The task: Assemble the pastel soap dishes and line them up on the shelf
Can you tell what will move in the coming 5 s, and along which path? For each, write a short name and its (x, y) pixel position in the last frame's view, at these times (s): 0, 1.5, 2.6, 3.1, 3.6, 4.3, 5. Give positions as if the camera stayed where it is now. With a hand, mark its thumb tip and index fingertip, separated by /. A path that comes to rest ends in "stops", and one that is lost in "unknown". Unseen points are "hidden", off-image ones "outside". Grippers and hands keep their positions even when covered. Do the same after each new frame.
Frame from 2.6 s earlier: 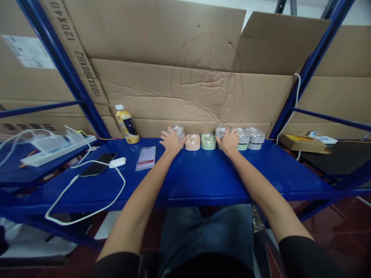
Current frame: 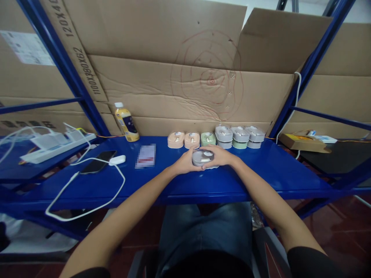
gray soap dish with clear lid: (203, 158) (208, 133) stops
pink soap dish with clear lid: (176, 140) (174, 147) (201, 143) (206, 158) (200, 158) (168, 164) (193, 139)
pink soap dish with clear lid: (192, 140) (192, 140) (192, 140) (192, 140) (192, 140) (193, 151) (211, 161)
left hand: (206, 170)/(201, 146) (181, 154)/(174, 144) (194, 149)/(197, 146) (205, 166)/(202, 147) (203, 168)/(202, 147) (171, 175)/(160, 163) (196, 146)/(187, 138)
right hand: (203, 170)/(198, 149) (197, 132)/(208, 127) (219, 144)/(223, 135) (211, 162)/(206, 143) (199, 164)/(195, 150) (191, 167)/(190, 155) (209, 171)/(208, 151)

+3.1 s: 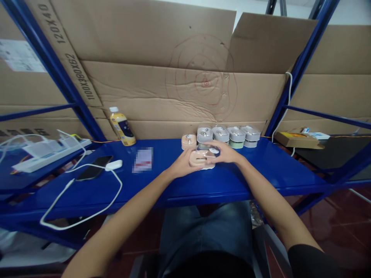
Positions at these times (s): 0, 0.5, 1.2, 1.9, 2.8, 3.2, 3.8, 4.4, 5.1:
pink soap dish with clear lid: (201, 159) (197, 160) (166, 167) (190, 141) stops
pink soap dish with clear lid: (189, 141) (189, 141) (190, 153) (208, 162) (200, 158) (191, 140) (200, 160) (199, 162) (186, 136)
left hand: (203, 168)/(199, 149) (201, 170)/(199, 148) (169, 177)/(157, 166) (193, 147)/(184, 139) (197, 164)/(198, 158) (186, 150)/(188, 146) (198, 172)/(196, 150) (195, 176)/(196, 152) (187, 144)/(175, 135)
right hand: (208, 163)/(202, 145) (197, 165)/(192, 151) (189, 169)/(187, 157) (206, 171)/(205, 152) (219, 147)/(218, 135) (220, 144)/(219, 134) (206, 171)/(197, 150) (201, 172)/(194, 152) (242, 127)/(237, 128)

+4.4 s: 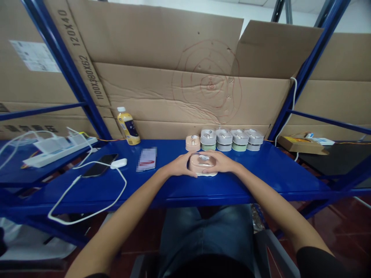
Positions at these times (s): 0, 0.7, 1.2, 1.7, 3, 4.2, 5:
gray soap dish with clear lid: (224, 137) (224, 137) (224, 137) (216, 137) (204, 136) stops
gray soap dish with clear lid: (208, 137) (208, 137) (208, 137) (201, 137) (188, 136) stops
pink soap dish with clear lid: (192, 143) (192, 143) (192, 143) (188, 147) (173, 147) stops
pink soap dish with clear lid: (203, 163) (190, 137) (193, 134) (185, 136) (171, 136) stops
green soap dish with clear lid: (208, 148) (208, 148) (208, 148) (201, 147) (188, 147) stops
gray soap dish with clear lid: (224, 148) (224, 148) (224, 148) (217, 148) hidden (205, 147) (205, 147)
gray soap dish with clear lid: (240, 137) (240, 137) (240, 137) (232, 136) (220, 136) stops
green soap dish with clear lid: (239, 148) (239, 148) (239, 148) (232, 147) hidden (221, 147) (221, 147)
gray soap dish with clear lid: (255, 137) (255, 137) (250, 137) (247, 137) (215, 145) (208, 159) (195, 151)
gray soap dish with clear lid: (254, 148) (254, 148) (250, 147) (246, 147) (235, 142) stops
left hand: (198, 178)/(199, 153) (191, 145)/(179, 136) (199, 134)/(185, 134) (183, 132)/(179, 137) (211, 157)/(202, 139) (207, 168)/(207, 159) (193, 153)/(191, 153)
right hand: (204, 173)/(197, 154) (246, 130)/(241, 131) unknown

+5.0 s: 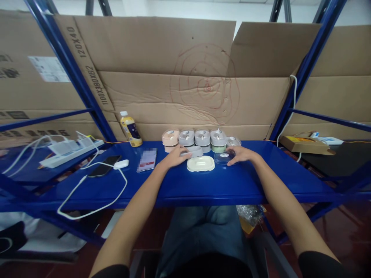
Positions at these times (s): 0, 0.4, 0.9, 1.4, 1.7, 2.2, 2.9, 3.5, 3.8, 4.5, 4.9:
gray soap dish with clear lid: (192, 152) (196, 154) (204, 162) (206, 161) (206, 162) (261, 160) (244, 142) stops
gray soap dish with clear lid: (234, 143) (234, 143) (234, 143) (234, 143) (234, 143) (234, 143) (234, 143) (240, 157) (211, 165) (198, 146) (210, 162)
left hand: (192, 154)/(190, 154) (195, 158)/(195, 155) (206, 173)/(204, 150) (208, 175)/(204, 150) (206, 176)/(204, 152) (205, 169)/(205, 157) (205, 168)/(204, 160) (206, 170)/(205, 158) (207, 178)/(206, 151) (199, 154)/(198, 151) (207, 176)/(207, 156)
right hand: (228, 166)/(224, 153) (228, 165)/(225, 153) (219, 161)/(215, 147) (209, 171)/(206, 154) (210, 171)/(207, 154) (261, 162)/(265, 152) (240, 140)/(244, 134) (233, 157)/(244, 151) (213, 163)/(215, 150) (223, 148)/(225, 141) (218, 169)/(212, 152)

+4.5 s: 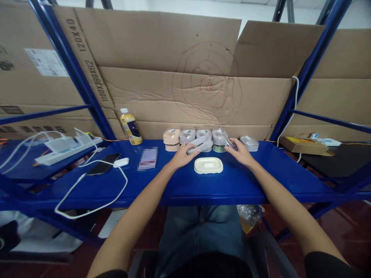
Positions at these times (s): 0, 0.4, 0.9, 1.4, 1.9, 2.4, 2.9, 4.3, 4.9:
gray soap dish with clear lid: (220, 137) (220, 137) (220, 137) (220, 137) (220, 137) (219, 136) (224, 133) (200, 142) (213, 162)
gray soap dish with clear lid: (200, 144) (212, 161) (213, 163) (230, 166) (237, 151) (237, 148) (235, 144) stops
left hand: (200, 153)/(199, 150) (209, 175)/(208, 155) (210, 177)/(207, 146) (210, 173)/(209, 153) (210, 170)/(209, 155) (210, 170)/(209, 156) (207, 162)/(203, 145) (198, 150)/(198, 148) (210, 174)/(207, 149)
right hand: (225, 148)/(227, 141) (220, 168)/(214, 151) (212, 172)/(205, 155) (233, 177)/(228, 158) (239, 160)/(241, 148) (217, 140)/(226, 134) (225, 141)/(228, 130) (232, 142)/(231, 134) (214, 171)/(208, 153)

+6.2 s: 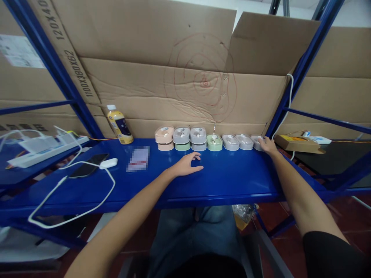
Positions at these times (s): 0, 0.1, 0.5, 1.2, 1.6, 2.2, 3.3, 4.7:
green soap dish with clear lid: (214, 142) (214, 142) (215, 142) (205, 164) (205, 163) (205, 162) (202, 163) hidden
left hand: (203, 168)/(202, 157) (203, 168)/(202, 157) (203, 168)/(202, 158) (202, 178)/(201, 148) (204, 170)/(204, 162) (203, 166)/(202, 153) (199, 175)/(201, 150) (199, 169)/(197, 157)
right hand: (258, 139)/(263, 139) (259, 138)/(263, 137) (217, 145)/(219, 133) (204, 174)/(201, 152) (219, 149)/(216, 141) (219, 153)/(218, 136) (203, 172)/(199, 151) unknown

